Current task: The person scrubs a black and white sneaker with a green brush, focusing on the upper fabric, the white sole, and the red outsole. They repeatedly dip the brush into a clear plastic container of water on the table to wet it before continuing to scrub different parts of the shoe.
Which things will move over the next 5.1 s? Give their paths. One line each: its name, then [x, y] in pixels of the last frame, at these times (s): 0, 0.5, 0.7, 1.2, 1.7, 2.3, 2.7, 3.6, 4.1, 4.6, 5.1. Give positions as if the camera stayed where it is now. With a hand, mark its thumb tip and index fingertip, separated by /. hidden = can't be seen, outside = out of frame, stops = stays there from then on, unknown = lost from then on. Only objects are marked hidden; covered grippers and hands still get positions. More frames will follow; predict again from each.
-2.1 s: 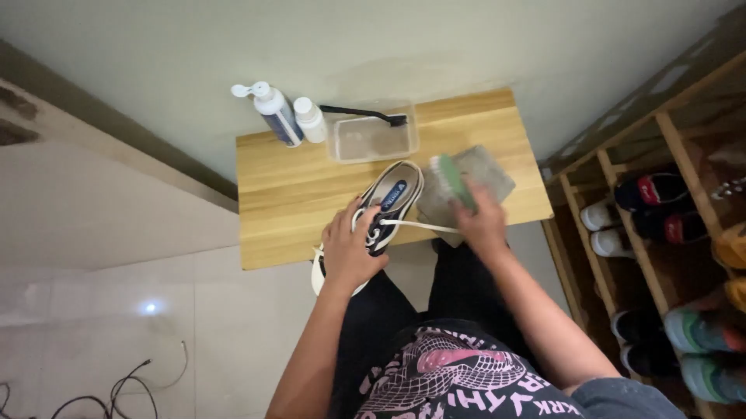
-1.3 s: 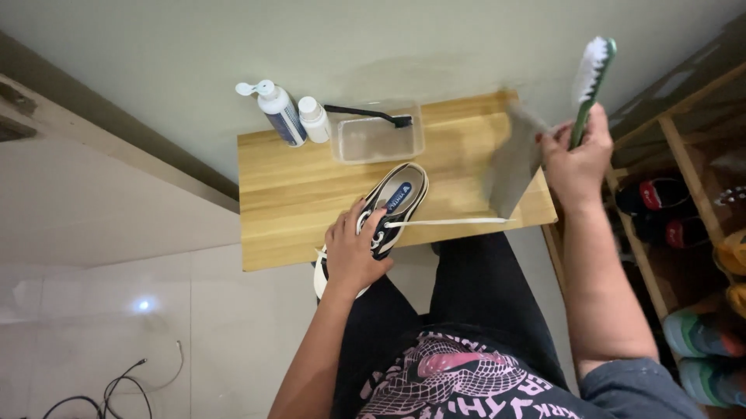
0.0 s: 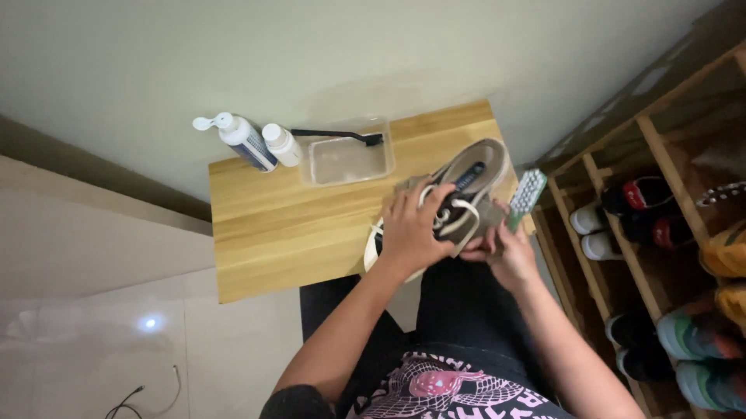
black and white sneaker: [443, 207] [426, 202] [424, 201] [417, 206] stops
green scrub brush: [523, 201] [497, 198] [490, 203] [503, 212] [464, 175] [463, 163] [445, 177] [464, 178] [452, 188] [465, 179] [488, 170]
grey cloth: [480, 219] [466, 210] [466, 220] stops
left hand: [446, 242]/[452, 183] [431, 234]/[433, 179] [432, 235]/[433, 179] [420, 240]/[428, 190] [416, 240]/[428, 191] [420, 240]/[424, 194] stops
right hand: [502, 218]/[498, 201] [483, 215]/[481, 196] [478, 219]/[469, 199] [493, 231]/[484, 244] [476, 194]/[469, 191] [485, 184]/[475, 179] [475, 195]/[458, 185] [486, 199]/[476, 196] [470, 211]/[461, 206] [484, 205]/[479, 206] [506, 198]/[494, 183]

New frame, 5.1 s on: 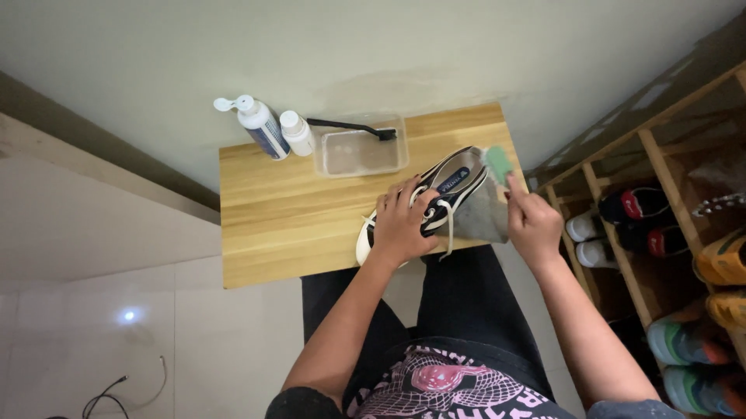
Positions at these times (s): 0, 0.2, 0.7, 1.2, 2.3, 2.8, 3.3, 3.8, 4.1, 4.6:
green scrub brush: [500, 169] [472, 183] [468, 183] [513, 188] [465, 194] [482, 193] [458, 219] [449, 250] [447, 255] [442, 261]
left hand: [429, 234]/[435, 188] [429, 235]/[435, 189] [431, 237]/[432, 190] [430, 235]/[436, 190] [430, 240]/[432, 185] [416, 260]/[400, 199] stops
right hand: [516, 196]/[506, 181] [493, 207]/[483, 200] [487, 206]/[478, 209] [523, 213]/[524, 194] [478, 218]/[474, 198] [491, 217]/[488, 199] [466, 240]/[463, 225] [458, 266]/[456, 248] [458, 273]/[456, 253] [455, 280]/[453, 260]

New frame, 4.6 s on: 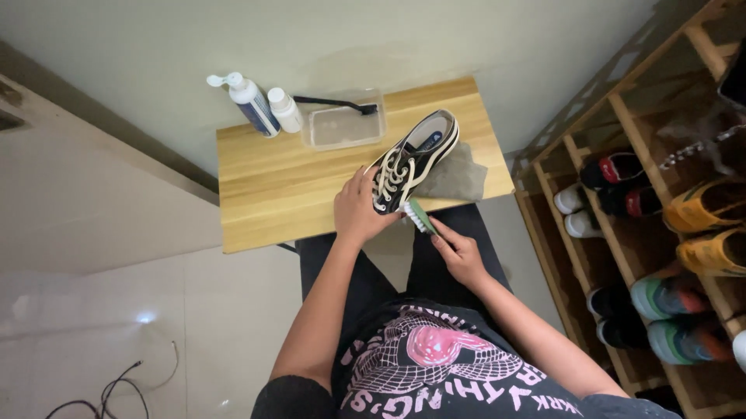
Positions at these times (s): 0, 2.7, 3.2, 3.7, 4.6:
green scrub brush: [421, 219] hidden hidden hidden [443, 151]

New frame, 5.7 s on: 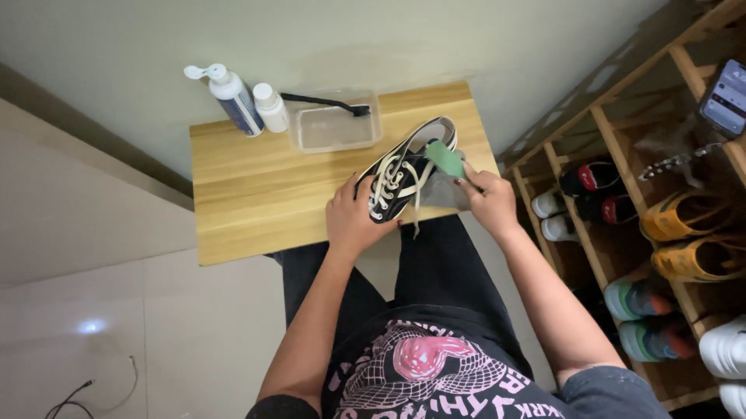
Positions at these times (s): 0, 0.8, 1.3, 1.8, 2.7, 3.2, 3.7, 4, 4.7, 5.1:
black and white sneaker: [401, 172] [401, 172] [402, 172] [401, 173] [389, 181] [391, 181] [394, 180] [398, 172] [417, 165] [416, 163]
green scrub brush: [450, 164] [451, 160] [455, 154] [431, 156] [452, 137] [452, 152] [444, 163] [457, 166] [466, 163] [440, 154]
left hand: [399, 218]/[372, 175] [400, 220]/[373, 174] [398, 217]/[372, 173] [398, 220]/[372, 174] [378, 217]/[351, 179] [362, 222]/[329, 202] [368, 215]/[332, 196] [368, 204]/[330, 175] [385, 213]/[372, 177] [385, 216]/[373, 178]
right hand: [459, 185]/[460, 170] [455, 182]/[457, 168] [462, 177]/[460, 168] [448, 171]/[450, 165] [456, 160]/[462, 147] [460, 174]/[462, 160] [455, 184]/[457, 169] [469, 184]/[471, 170] [477, 184]/[480, 164] [457, 174]/[452, 165]

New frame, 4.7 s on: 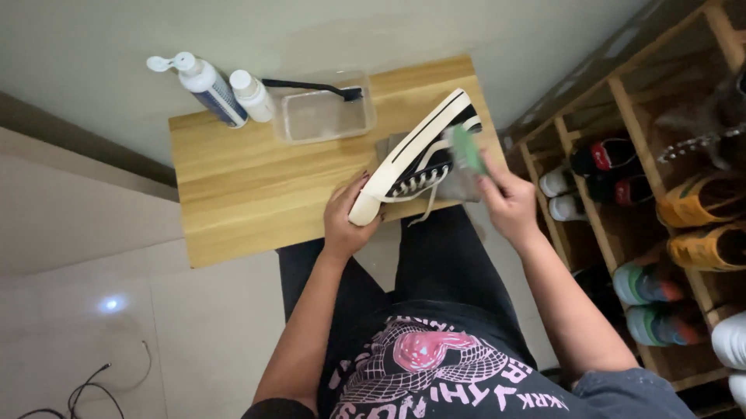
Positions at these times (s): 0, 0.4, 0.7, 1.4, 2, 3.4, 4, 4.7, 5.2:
green scrub brush: [469, 154] [441, 144] [439, 155] [473, 144] [408, 240] [495, 128] [486, 132] [494, 133] [487, 130]
right hand: [481, 177]/[484, 155] [460, 166]/[454, 156] [456, 176]/[450, 167] [479, 170]/[479, 149] [434, 251]/[427, 246] [483, 143]/[488, 158] [483, 142]/[488, 160] [487, 141]/[486, 153] [482, 141]/[485, 140]

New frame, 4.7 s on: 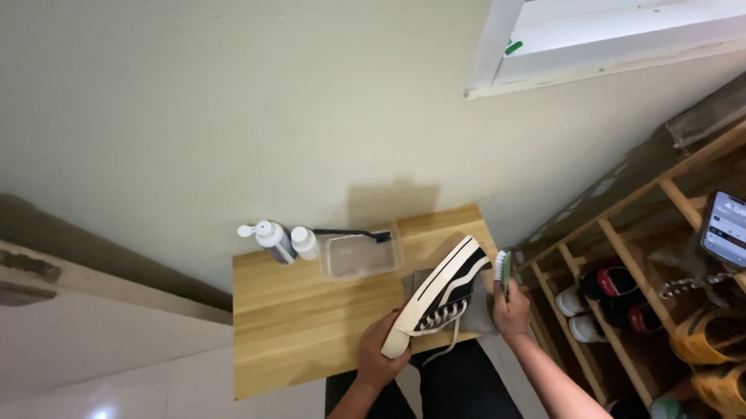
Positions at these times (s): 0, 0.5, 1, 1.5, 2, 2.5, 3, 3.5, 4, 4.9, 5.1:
green scrub brush: [504, 274] [498, 271] [495, 270] [478, 268] [460, 286] [453, 286] [412, 252] [355, 245] [343, 241] [348, 257] [349, 251]
left hand: [409, 342]/[399, 311] [409, 345]/[399, 315] [413, 345]/[394, 314] [422, 349]/[397, 305] [429, 322]/[410, 293] [427, 322]/[409, 297] [429, 327]/[413, 303] [428, 328]/[409, 312] [426, 322]/[406, 304] stops
right hand: [498, 281]/[499, 290] [494, 282]/[496, 278] [492, 277]/[496, 290] [485, 288]/[491, 266] [476, 304]/[468, 288] [476, 306]/[469, 292] [426, 263]/[424, 253] [374, 248]/[373, 245] [364, 250]/[363, 242] [366, 253]/[367, 247] [369, 254]/[371, 245]

